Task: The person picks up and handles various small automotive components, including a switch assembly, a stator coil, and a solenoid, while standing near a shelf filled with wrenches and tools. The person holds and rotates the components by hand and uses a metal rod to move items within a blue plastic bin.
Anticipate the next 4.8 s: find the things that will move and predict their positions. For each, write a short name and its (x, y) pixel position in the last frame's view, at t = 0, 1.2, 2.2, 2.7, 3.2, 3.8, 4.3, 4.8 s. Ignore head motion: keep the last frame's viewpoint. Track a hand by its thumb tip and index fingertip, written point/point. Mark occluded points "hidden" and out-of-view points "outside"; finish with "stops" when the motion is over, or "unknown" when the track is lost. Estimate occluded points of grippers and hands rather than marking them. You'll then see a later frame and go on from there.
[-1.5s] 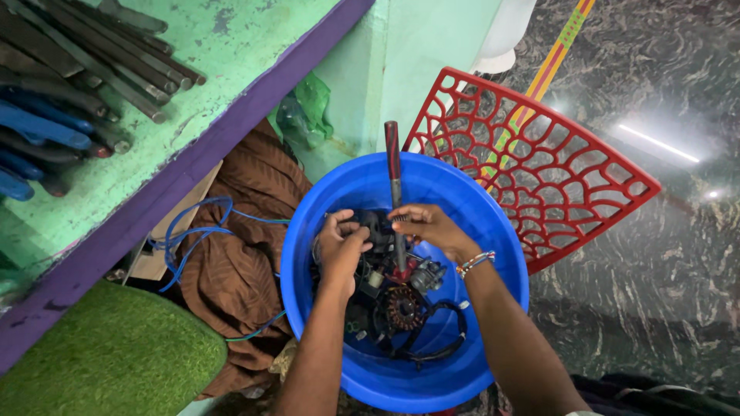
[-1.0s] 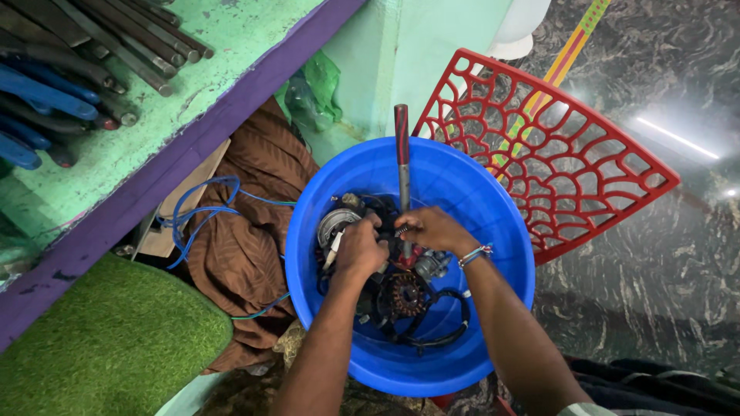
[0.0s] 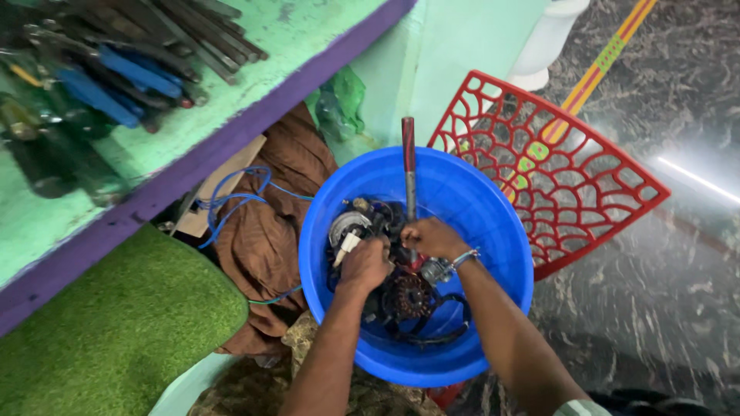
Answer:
small metal ring: hidden outside hidden hidden hidden (317, 206) (358, 232) (352, 236)
left hand: (387, 264)/(386, 252) (309, 72)/(300, 64) outside outside (270, 127)/(265, 106) (305, 240)/(277, 203) (354, 249)/(349, 218) (351, 251)/(344, 223)
right hand: (406, 248)/(404, 239) (347, 119)/(341, 115) outside outside (266, 38)/(287, 22) (322, 218)/(319, 187) (364, 242)/(359, 209) (362, 245)/(354, 218)

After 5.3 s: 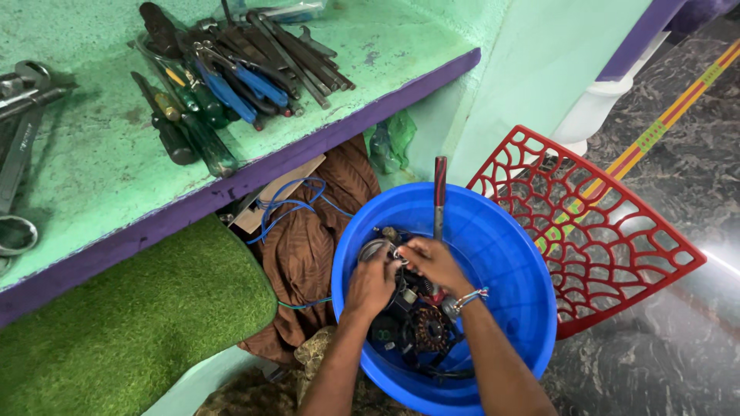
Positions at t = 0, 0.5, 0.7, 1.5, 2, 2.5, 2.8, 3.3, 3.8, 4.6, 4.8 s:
small metal ring: (397, 255) (408, 288) (411, 294) stops
small black switch part: outside outside outside outside outside hidden hidden hidden (377, 25) (400, 269) (395, 268)
left hand: (396, 264)/(387, 244) (403, 284)/(401, 269) (403, 291)/(398, 279) (414, 257)/(404, 238) (377, 58)/(372, 33) (368, 63)/(365, 49) (362, 48)/(354, 44) (374, 24)/(373, 3) (366, 184)/(366, 169) (409, 277)/(403, 245) (412, 273)/(399, 242)
right hand: (401, 252)/(403, 256) (414, 266)/(422, 266) (410, 268)/(416, 263) (413, 238)/(411, 227) (396, 8)/outside outside outside (349, 15)/(354, 6) (364, 34)/(362, 21) (403, 258)/(407, 252) (404, 258)/(408, 255)

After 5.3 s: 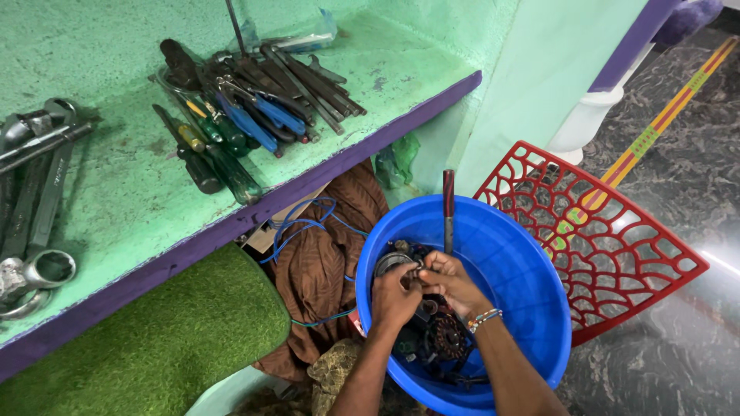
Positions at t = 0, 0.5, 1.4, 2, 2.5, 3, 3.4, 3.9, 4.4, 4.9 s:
round cutting disc with silver center: (282, 34) (282, 34) (282, 34) (282, 34) (282, 34) (282, 34) (273, 35) (279, 29) outside (343, 36)
left hand: (416, 282)/(415, 263) (409, 282)/(406, 267) (408, 286)/(419, 266) (417, 292)/(417, 284) (321, 142)/(306, 150) (221, 40)/(221, 31) (226, 41)/(227, 36) (227, 46)/(227, 43) (238, 45)/(231, 39) (276, 35)/outside
right hand: (420, 274)/(426, 268) (437, 255)/(435, 255) (431, 278)/(435, 271) (432, 258)/(431, 251) (381, 162)/(375, 153) (305, 48)/(307, 14) (287, 49)/(290, 38) (286, 34)/(288, 26) outside outside

